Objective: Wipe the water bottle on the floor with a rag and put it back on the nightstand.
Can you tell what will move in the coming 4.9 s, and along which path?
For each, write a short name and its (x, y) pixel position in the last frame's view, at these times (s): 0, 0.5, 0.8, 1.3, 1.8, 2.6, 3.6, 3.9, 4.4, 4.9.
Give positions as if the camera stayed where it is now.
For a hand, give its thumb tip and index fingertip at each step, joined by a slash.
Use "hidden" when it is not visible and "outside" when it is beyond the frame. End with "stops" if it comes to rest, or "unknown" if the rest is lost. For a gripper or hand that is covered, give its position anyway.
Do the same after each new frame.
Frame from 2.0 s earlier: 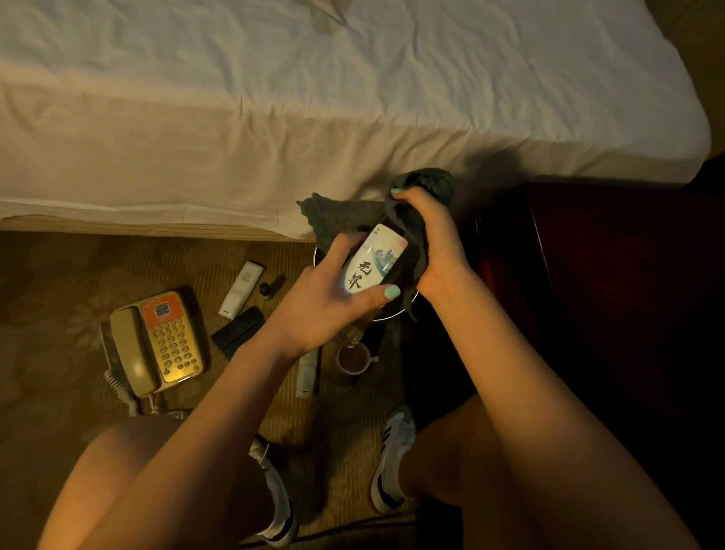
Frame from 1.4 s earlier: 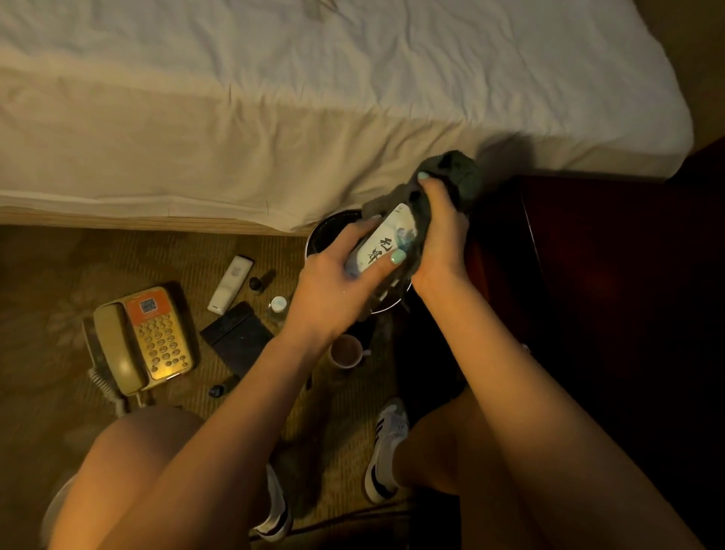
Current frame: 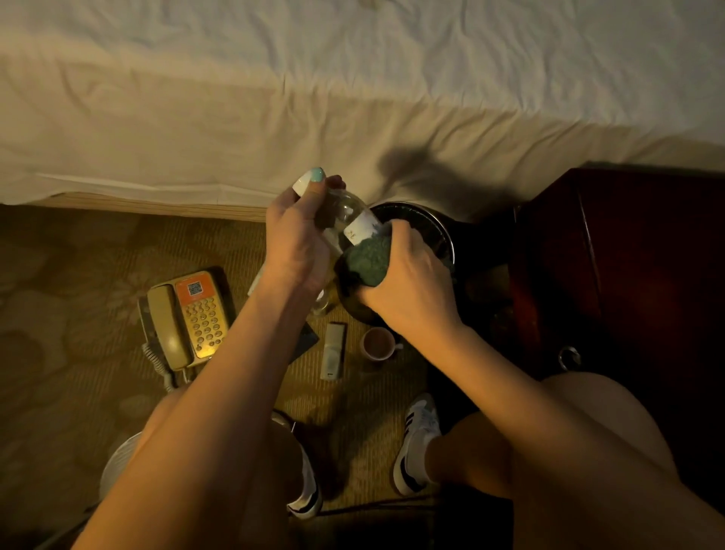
clear water bottle with white and blue label: (355, 230) (387, 255) (352, 234) (364, 221) (422, 217) (423, 221) (405, 240) (422, 285) (408, 283) (415, 293)
dark green rag: (369, 261) (398, 255) (388, 262) (426, 261) (476, 232) (477, 267) (417, 224) (413, 244) (411, 234) (423, 282)
left hand: (325, 182)/(339, 184) (358, 192)/(362, 190) (313, 181)/(318, 179) (309, 187)/(322, 189) (370, 202)/(370, 207) (349, 209)/(374, 214) (373, 206)/(358, 221) (390, 223)/(379, 222) (378, 205)/(367, 214) (383, 223)/(374, 231)
right hand: (344, 285)/(384, 230) (368, 278)/(370, 234) (364, 284)/(377, 239) (413, 211)/(422, 201) (508, 186)/(493, 182) (492, 189)/(476, 190) (439, 210)/(435, 218) (413, 223)/(392, 253) (416, 235)/(390, 262) (391, 308)/(395, 258)

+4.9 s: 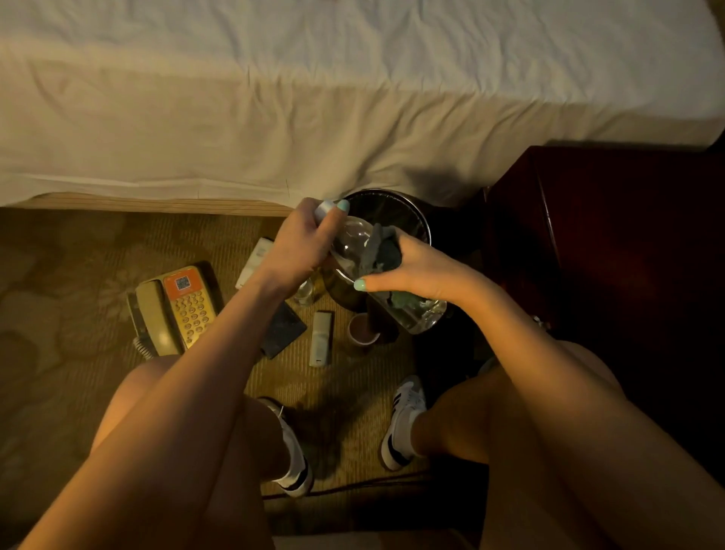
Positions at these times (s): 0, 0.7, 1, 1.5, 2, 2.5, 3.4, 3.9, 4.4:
clear water bottle with white and blue label: (379, 269) (385, 266) (361, 257) (435, 271) hidden hidden outside outside outside
dark green rag: (387, 259) (371, 327) (384, 253) (448, 273) outside outside outside outside outside
left hand: (344, 203)/(339, 212) (341, 192)/(342, 198) (327, 173)/(327, 181) (413, 210)/(376, 165) unknown
right hand: (355, 283)/(362, 238) (377, 209)/(349, 251) (357, 264)/(352, 256) (412, 299)/(435, 224) outside outside outside outside outside

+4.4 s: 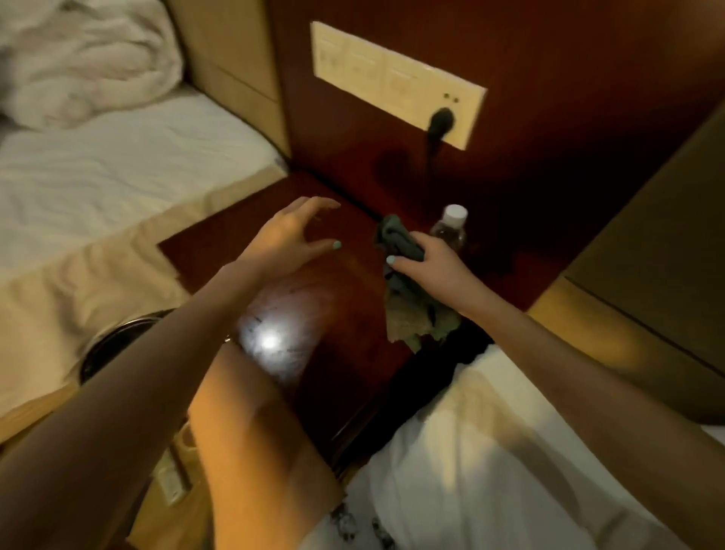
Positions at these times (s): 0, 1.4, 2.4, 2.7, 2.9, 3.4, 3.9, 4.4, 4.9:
clear water bottle with white and pink label: (109, 453) (109, 453) (78, 462) (40, 433) (6, 435) outside (1, 457) outside outside
dark green rag: (410, 289) (109, 408) (123, 405) (100, 369) (74, 367) outside outside (44, 388) outside
left hand: (336, 243)/(337, 205) (89, 470)/(57, 480) (83, 447)/(64, 457) (44, 421)/(24, 421) (11, 414)/outside outside (24, 403)/(34, 404) (7, 431)/outside outside
right hand: (385, 254)/(385, 246) (74, 398)/(90, 397) (96, 377)/(116, 380) (74, 348)/(84, 347) (59, 344)/(56, 342) outside outside outside outside

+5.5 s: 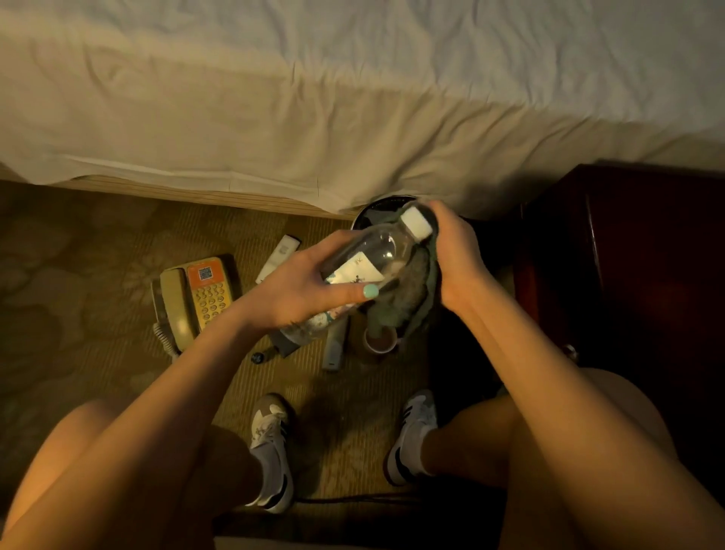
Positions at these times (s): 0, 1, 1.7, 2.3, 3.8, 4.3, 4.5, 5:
clear water bottle with white and pink label: (351, 278) (375, 265) (407, 264) (407, 237) (355, 253) (340, 235) (336, 239) (325, 203)
dark green rag: (408, 286) (424, 185) (437, 204) (455, 183) (357, 247) (349, 260) (348, 261) (387, 262)
left hand: (377, 292)/(375, 236) (412, 254)/(397, 219) (429, 294)/(395, 230) (394, 254)/(393, 248) (333, 183)/(336, 200) (319, 162)/(323, 194) (302, 166)/(308, 193) (267, 152)/(311, 170)
right hand: (413, 202)/(396, 214) (416, 184)/(452, 149) (424, 188)/(427, 188) (437, 167)/(422, 172) (335, 279)/(351, 235) (333, 284)/(370, 221) (331, 287)/(359, 232) (370, 224)/(369, 207)

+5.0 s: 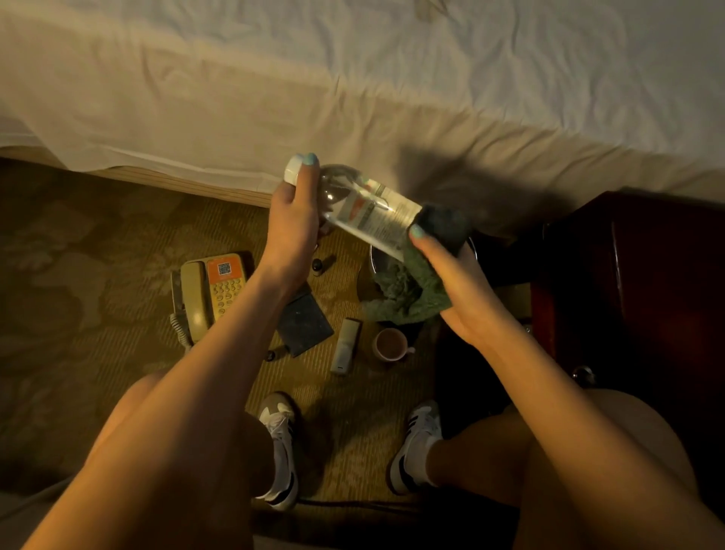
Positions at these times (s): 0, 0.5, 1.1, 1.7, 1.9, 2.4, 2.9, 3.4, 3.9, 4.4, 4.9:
clear water bottle with white and pink label: (365, 211) (373, 217) (406, 232) (385, 237) (379, 239) (374, 247) (473, 310) outside outside outside outside
dark green rag: (419, 272) (446, 236) (492, 254) (434, 252) (411, 250) (386, 264) (516, 288) outside outside outside outside
left hand: (315, 159)/(355, 179) (351, 182)/(363, 195) (383, 207)/(384, 194) (384, 207)/(368, 185) (379, 214)/(373, 189) (386, 204)/(359, 201) (475, 261)/(449, 215) outside outside outside outside
right hand: (408, 234)/(404, 218) (435, 209)/(447, 194) (501, 220)/(476, 212) (428, 219)/(410, 230) (381, 248)/(384, 239) (362, 272)/(378, 237) (500, 277)/(485, 268) outside outside outside outside

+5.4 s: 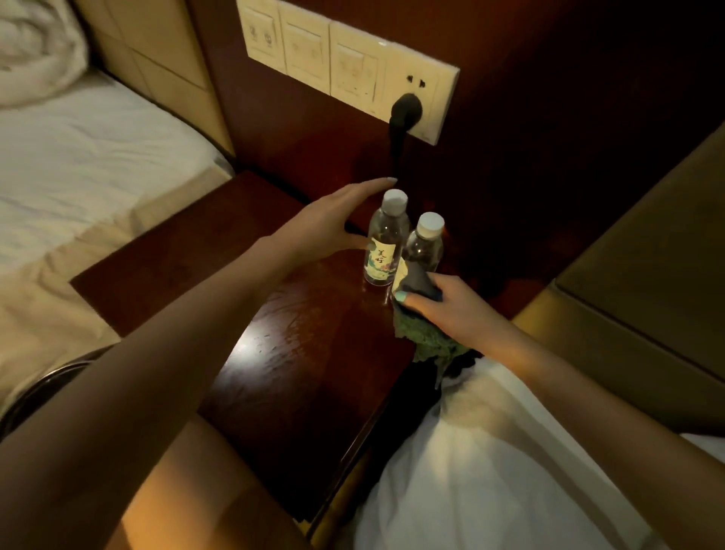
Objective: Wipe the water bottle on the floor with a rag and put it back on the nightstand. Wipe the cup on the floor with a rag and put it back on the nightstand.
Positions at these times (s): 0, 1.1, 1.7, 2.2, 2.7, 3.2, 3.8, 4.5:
dark green rag: (428, 323) outside (93, 497) (185, 474) (193, 469) (125, 484) outside outside
pink ribbed cup: (156, 485) (156, 485) (156, 485) (156, 485) (153, 483) (33, 532) outside outside
left hand: (374, 245)/(390, 178) outside outside (155, 503)/(115, 509) (172, 487)/(144, 482) (65, 517)/(27, 533) outside outside
right hand: (393, 294)/(388, 291) outside (46, 480)/(73, 477) (171, 446)/(192, 443) (185, 439)/(198, 439) (115, 442)/(134, 439) outside outside

